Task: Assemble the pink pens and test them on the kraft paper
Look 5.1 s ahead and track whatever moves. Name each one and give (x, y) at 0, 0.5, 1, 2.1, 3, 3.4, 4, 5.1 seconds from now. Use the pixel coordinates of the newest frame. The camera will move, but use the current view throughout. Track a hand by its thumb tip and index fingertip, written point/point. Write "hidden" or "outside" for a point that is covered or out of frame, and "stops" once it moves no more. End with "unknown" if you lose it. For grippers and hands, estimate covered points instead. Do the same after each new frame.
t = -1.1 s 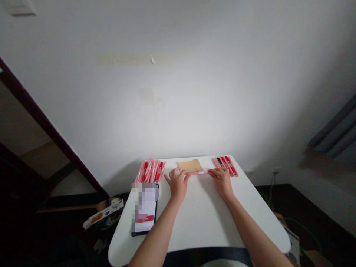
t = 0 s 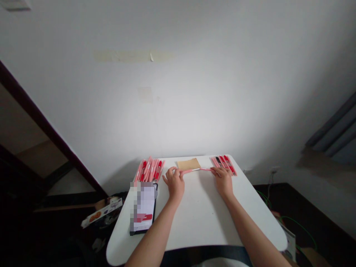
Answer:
pink pen barrel: (207, 170) (208, 169) (208, 169) (207, 168) (199, 178) (199, 178) (199, 177) (202, 173)
white pen refill: (196, 170) (194, 169) (190, 167) stops
left hand: (181, 174)/(181, 173) (182, 175)/(182, 174) (184, 180)/(185, 179) (184, 178)/(183, 176) (191, 182)/(192, 179) stops
right hand: (213, 169)/(210, 169) (214, 169)/(212, 169) (214, 169)/(212, 169) (212, 169)/(210, 169) (205, 176)/(202, 175) (205, 175)/(202, 175) (205, 175)/(203, 174) (207, 172)/(205, 172)

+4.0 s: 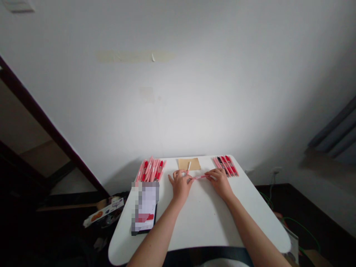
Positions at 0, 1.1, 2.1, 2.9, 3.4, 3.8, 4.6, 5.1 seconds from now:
pink pen barrel: (201, 177) (203, 174) (202, 177) (202, 177) (203, 177) (204, 176) (207, 173) (206, 179)
right hand: (207, 175)/(205, 174) (209, 173)/(207, 173) (207, 174)/(205, 174) (208, 175)/(204, 174) (209, 174)/(205, 174) (209, 173)/(206, 173) (214, 171)/(211, 171) (213, 174)/(208, 175)

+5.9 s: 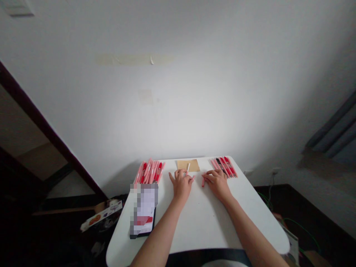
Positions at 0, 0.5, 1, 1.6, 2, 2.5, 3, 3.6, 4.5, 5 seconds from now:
white pen refill: (189, 167) (189, 167) (188, 168) (188, 168) (189, 167) (191, 168) (199, 172) (201, 175) (202, 172) (202, 172)
left hand: (193, 179)/(192, 180) (194, 182)/(194, 181) (186, 177)/(186, 173) (186, 179)/(184, 176) (185, 179)/(183, 177) (183, 178)/(184, 178) (188, 178)/(189, 177) (190, 179)/(190, 177) (185, 177)/(186, 175) (184, 177)/(183, 180)

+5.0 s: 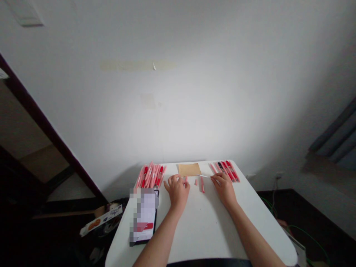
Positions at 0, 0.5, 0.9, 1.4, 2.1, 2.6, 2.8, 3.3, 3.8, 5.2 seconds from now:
white pen refill: (204, 177) (204, 176) (204, 177) (201, 182) (200, 180) (200, 178) (200, 177) (200, 178) (200, 178) (192, 175)
left hand: (185, 181)/(185, 184) (186, 184)/(185, 185) (189, 184)/(188, 179) (192, 184)/(193, 183) (190, 184)/(190, 183) (189, 185)/(189, 185) (190, 185)/(190, 184) (191, 185)/(190, 184) (190, 185)/(190, 182) (188, 182)/(188, 183)

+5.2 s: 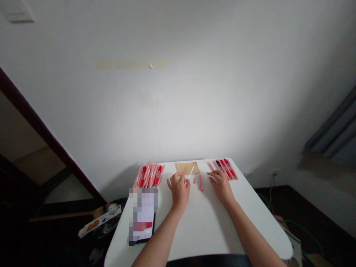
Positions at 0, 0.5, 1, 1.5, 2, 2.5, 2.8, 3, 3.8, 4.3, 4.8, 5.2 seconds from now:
left hand: (186, 181)/(187, 182) (189, 186)/(189, 185) (191, 187)/(190, 186) (191, 186)/(190, 186) (178, 179)/(178, 175) (179, 180)/(178, 178) (179, 181)/(178, 178) (179, 181)/(178, 178) (178, 181)/(178, 178) (178, 181)/(178, 177) (186, 179)/(186, 175) (195, 182)/(195, 181)
right hand: (210, 177)/(207, 174) (210, 177)/(207, 174) (210, 177)/(207, 175) (210, 177)/(207, 175) (210, 179)/(203, 177) (207, 182)/(201, 180) (207, 182)/(202, 180) (206, 180)/(201, 177) (198, 181)/(196, 177) (200, 178)/(199, 174) (206, 180)/(203, 177) (206, 181)/(204, 178)

